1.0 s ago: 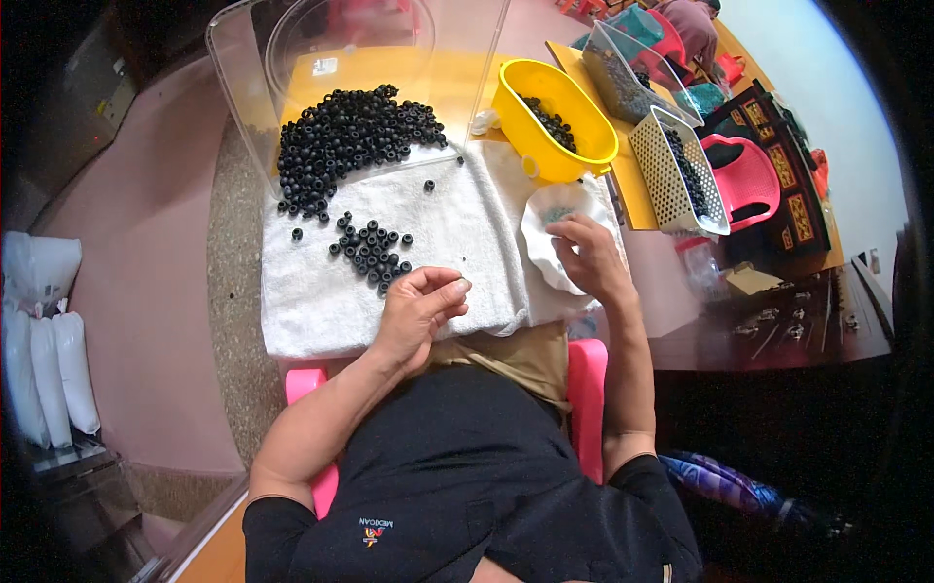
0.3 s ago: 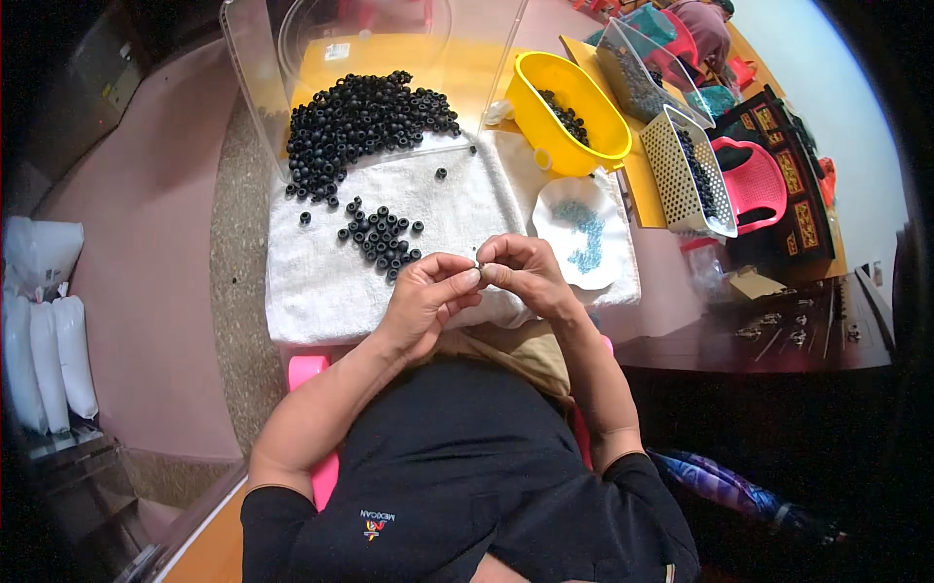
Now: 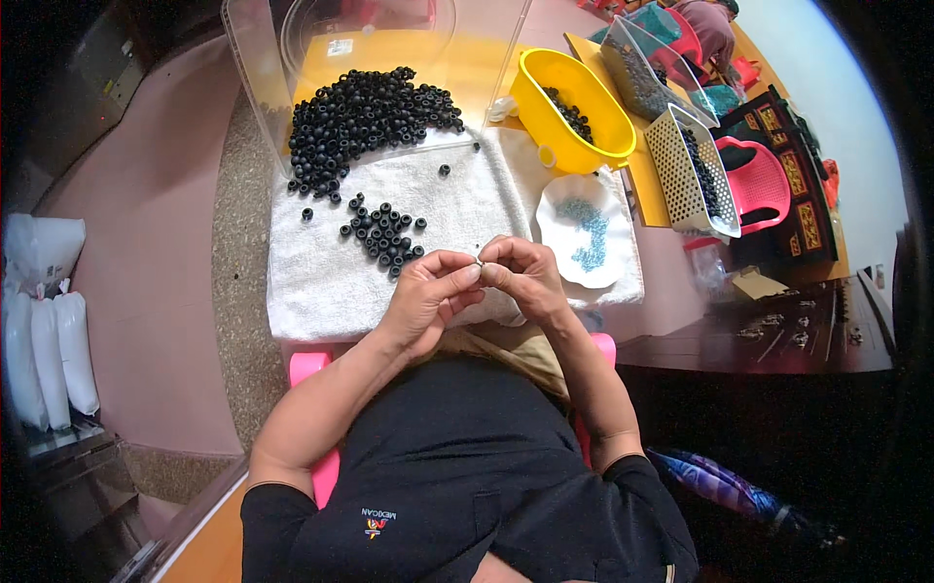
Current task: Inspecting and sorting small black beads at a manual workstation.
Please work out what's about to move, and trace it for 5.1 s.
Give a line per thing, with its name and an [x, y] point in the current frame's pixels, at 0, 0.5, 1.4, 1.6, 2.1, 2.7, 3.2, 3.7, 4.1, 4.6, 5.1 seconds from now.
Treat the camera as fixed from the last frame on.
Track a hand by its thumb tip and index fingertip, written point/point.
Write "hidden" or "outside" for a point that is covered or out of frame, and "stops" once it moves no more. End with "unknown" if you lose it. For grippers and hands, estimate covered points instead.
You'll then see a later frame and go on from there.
small dark bead: [476, 146] [476, 146] [481, 149] hidden hidden hidden hidden hidden [478, 259] stops
right hand: [484, 271]/[480, 265] [491, 246]/[487, 235] [491, 155]/[492, 153] [489, 156]/[488, 154] [491, 184]/[485, 178] [489, 207]/[486, 202] [492, 217]/[486, 213] [480, 232]/[477, 225] [481, 259]/[477, 252] [482, 264]/[479, 255] [485, 267]/[484, 250]

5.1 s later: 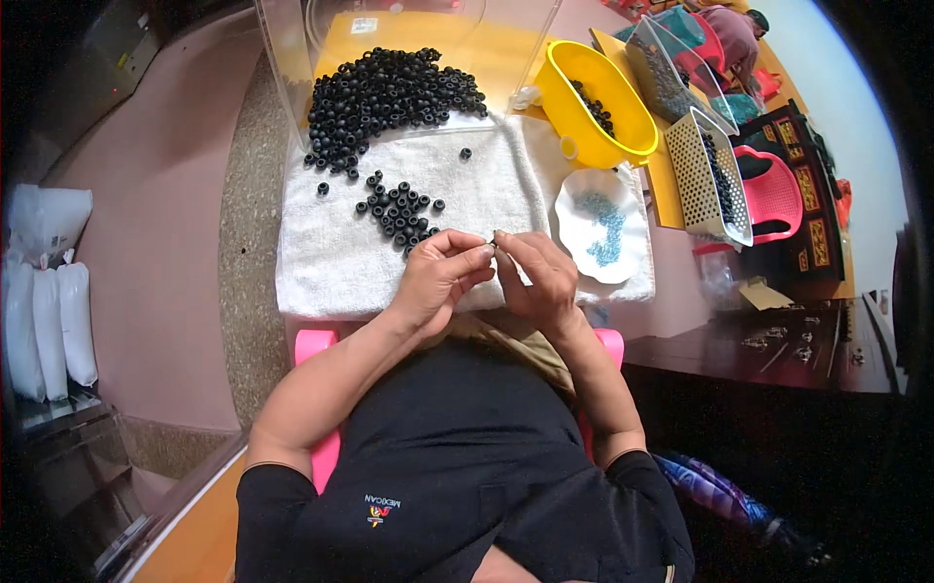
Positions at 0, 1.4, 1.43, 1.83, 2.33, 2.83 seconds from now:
left hand: [483, 250]/[481, 245] [491, 254]/[491, 250] [492, 254]/[492, 250] [492, 257]/[492, 252] [463, 230]/[470, 228] [481, 248]/[476, 242]
right hand: [503, 254]/[504, 236] [613, 132]/[619, 119] [598, 135]/[602, 122] [471, 158]/[472, 147] [481, 236]/[475, 221] [494, 260]/[493, 227]

